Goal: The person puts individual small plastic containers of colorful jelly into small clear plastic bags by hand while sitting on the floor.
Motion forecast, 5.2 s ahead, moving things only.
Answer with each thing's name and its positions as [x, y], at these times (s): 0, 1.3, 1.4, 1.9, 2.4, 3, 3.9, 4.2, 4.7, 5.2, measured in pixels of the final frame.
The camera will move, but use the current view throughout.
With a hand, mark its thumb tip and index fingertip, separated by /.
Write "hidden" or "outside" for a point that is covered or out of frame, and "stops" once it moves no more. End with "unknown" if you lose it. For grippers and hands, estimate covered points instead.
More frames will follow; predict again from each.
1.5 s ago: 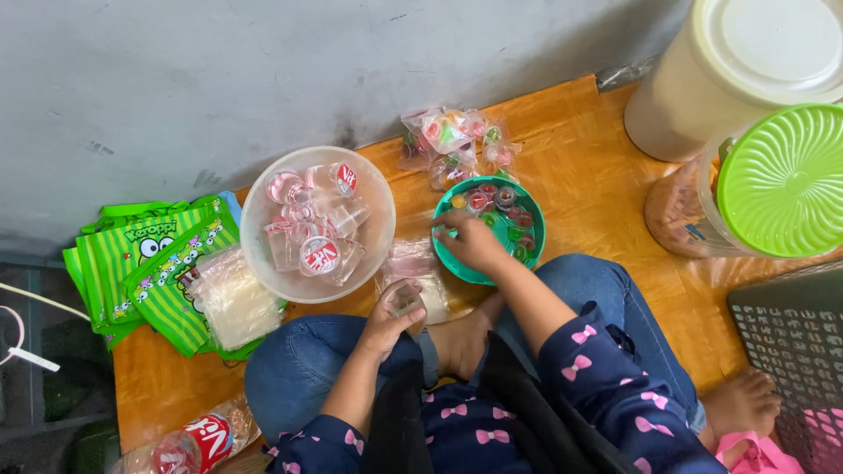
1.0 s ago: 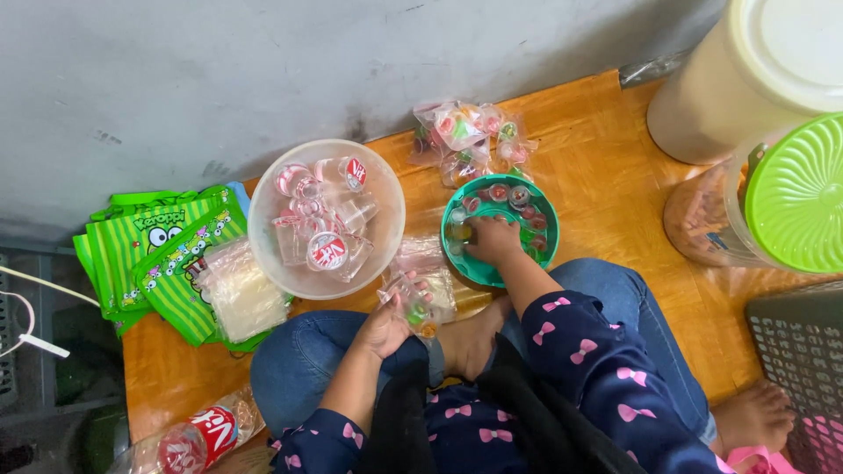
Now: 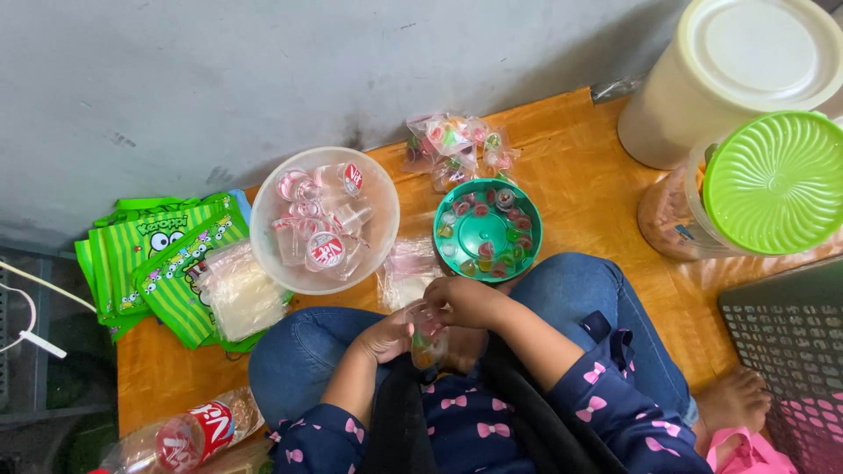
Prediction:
small clear plastic bag: [427, 340] [424, 305] [425, 305] [457, 244] [522, 124] stops
small clear plastic bag: hidden hidden hidden hidden hidden [401, 294] [419, 337] [425, 323] [411, 314] [406, 302]
left hand: [414, 328]/[431, 305] [412, 299]/[414, 299] [409, 298]/[412, 296] [377, 307]/[374, 284] [314, 338]/[275, 324] [316, 335]/[281, 325] [409, 302]/[406, 311] [424, 320]/[415, 307] [407, 314]/[389, 324] [381, 323]/[375, 324]
right hand: [437, 324]/[439, 315] [424, 301]/[427, 298] [427, 299]/[431, 295] [452, 238]/[466, 237] [417, 307]/[402, 271] [414, 290]/[413, 290] [416, 318]/[416, 309] [426, 291]/[428, 289] [430, 295]/[428, 294] [428, 278]/[430, 283]

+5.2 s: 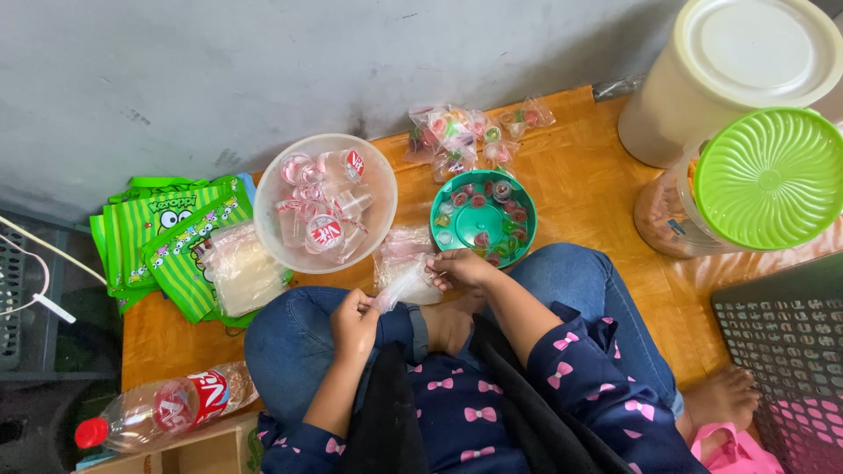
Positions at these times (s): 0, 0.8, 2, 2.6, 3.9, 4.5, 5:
orange jelly cup: hidden hidden hidden hidden [449, 239] [395, 286] [395, 286]
left hand: [380, 305]/[375, 305] [334, 282]/[350, 288] [420, 290]/[403, 266] [416, 283]/[401, 266] [416, 286]/[394, 263] stops
right hand: [428, 262]/[430, 268] [436, 274]/[431, 279] [454, 249]/[444, 243] [449, 215]/[446, 205] [445, 246]/[452, 232] [495, 262]/[494, 257] [435, 246]/[428, 228]

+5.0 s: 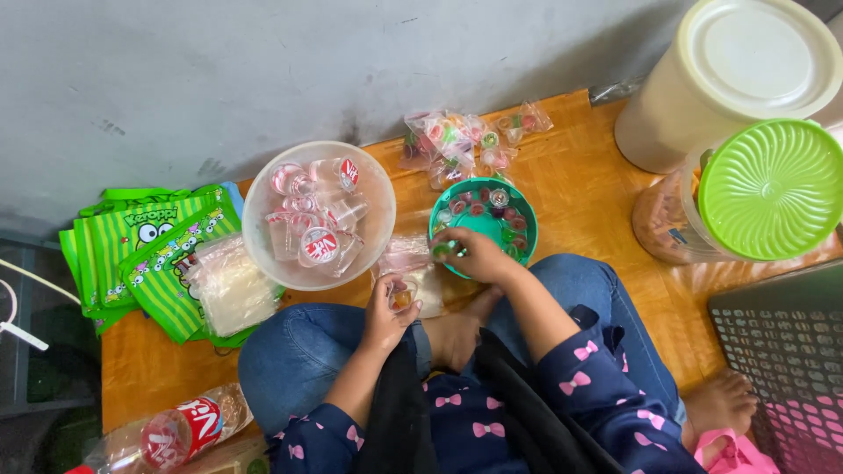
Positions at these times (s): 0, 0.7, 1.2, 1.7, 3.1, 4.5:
small clear plastic bag: [399, 298] [399, 297] [413, 318] [416, 317] [426, 318] [503, 158]
green jelly cup: [445, 249] [398, 301] [402, 311] [406, 321] [423, 321] hidden
left hand: [422, 305]/[401, 282] [429, 319]/[398, 275] [423, 311]/[411, 311] [405, 304]/[401, 301] [417, 309]/[415, 311] [329, 321]/[320, 315]
right hand: [442, 258]/[434, 239] [414, 302]/[412, 301] [430, 309]/[431, 300] [435, 302]/[436, 298] [433, 308]/[438, 300] [415, 286]/[401, 254]

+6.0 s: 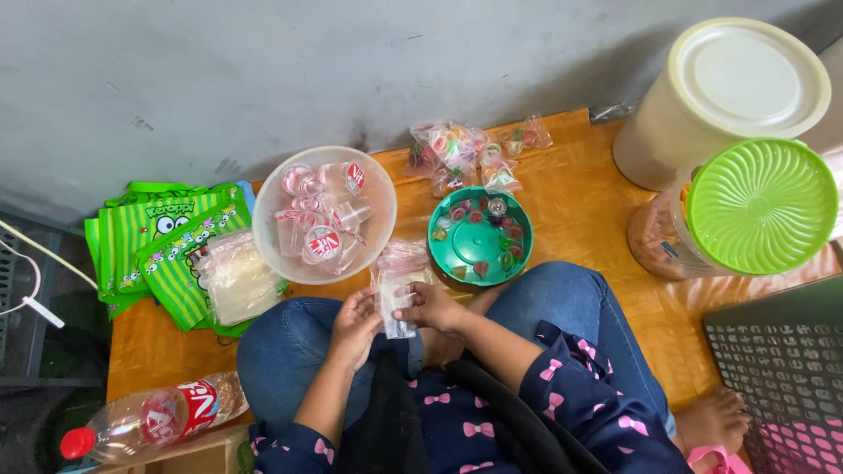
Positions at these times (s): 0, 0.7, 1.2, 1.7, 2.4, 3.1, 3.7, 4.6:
small clear plastic bag: [396, 307] [394, 295] [397, 291] [396, 297] [403, 328] [387, 287] [394, 296] [394, 292]
left hand: [387, 316]/[373, 289] [368, 291]/[367, 309] [364, 295]/[366, 294] [361, 297]/[366, 293] [418, 346]/[419, 322] [410, 297]/[392, 264] [413, 307]/[394, 274] [416, 308]/[397, 274]
right hand: [395, 314]/[399, 294] [415, 282]/[418, 288] [422, 280]/[426, 276] [419, 282]/[412, 280] [420, 310]/[415, 314] [451, 247]/[445, 243] [423, 266]/[409, 249] [441, 246]/[434, 241]

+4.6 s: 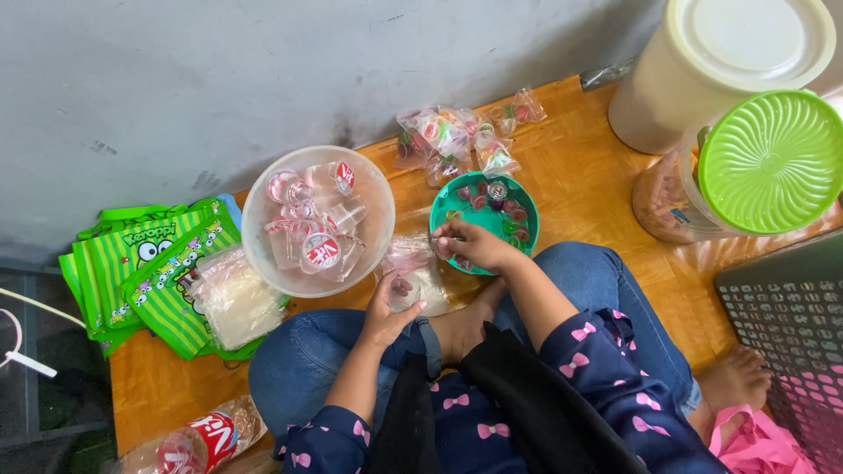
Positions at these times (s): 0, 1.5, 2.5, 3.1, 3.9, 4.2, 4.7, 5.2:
small clear plastic bag: [402, 291] [400, 294] [404, 292] [405, 294] [403, 314] [405, 315] [407, 316] [413, 317]
purple jelly cup: [497, 191] [399, 296] [402, 295] [405, 303] [410, 315] [413, 317] [418, 313] [423, 313]
green jelly cup: hidden hidden [445, 231] [407, 293] [399, 312] [400, 318] [404, 313] [410, 314]
left hand: [427, 305]/[403, 273] [425, 299]/[411, 275] [428, 302]/[414, 276] [426, 305]/[409, 277] [402, 293]/[404, 288] [413, 300]/[406, 292] [402, 298]/[400, 296] [408, 299]/[409, 301]
right hand: [445, 240]/[438, 235] [483, 240]/[481, 231] [438, 242]/[432, 225] [414, 274]/[405, 269] [420, 293]/[418, 287] [423, 299]/[421, 286] [426, 297]/[428, 289] [414, 298]/[417, 293]

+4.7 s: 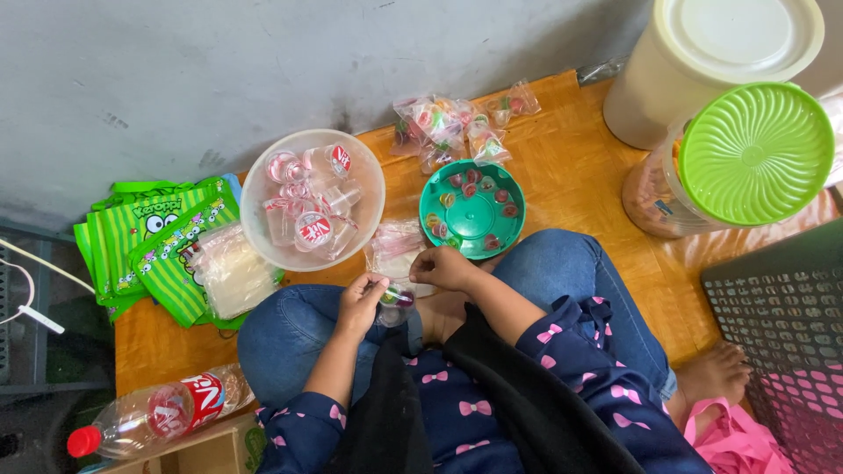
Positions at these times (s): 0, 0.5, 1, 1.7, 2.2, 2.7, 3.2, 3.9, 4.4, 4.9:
small clear plastic bag: [395, 302] [400, 302] [399, 299] [470, 98] stops
small clear plastic bag: hidden hidden hidden [397, 267] [397, 267] [394, 267] [391, 271] [396, 306] [396, 271] [397, 271]
left hand: [389, 282]/[387, 280] [394, 282]/[395, 284] [380, 275]/[385, 278] [349, 269]/[353, 263] [364, 272]/[365, 268] [367, 277]/[368, 270] [386, 280]/[387, 281] [394, 282]/[385, 293] [388, 279]/[374, 292] [405, 286]/[371, 252]
right hand: [412, 282]/[415, 275] [400, 281]/[403, 278] [419, 274]/[429, 274] [410, 261]/[400, 240] [412, 269]/[405, 265] [409, 267]/[406, 268] [400, 268]/[392, 261] [397, 289]/[395, 278] [416, 264]/[416, 260] [424, 260]/[427, 264]

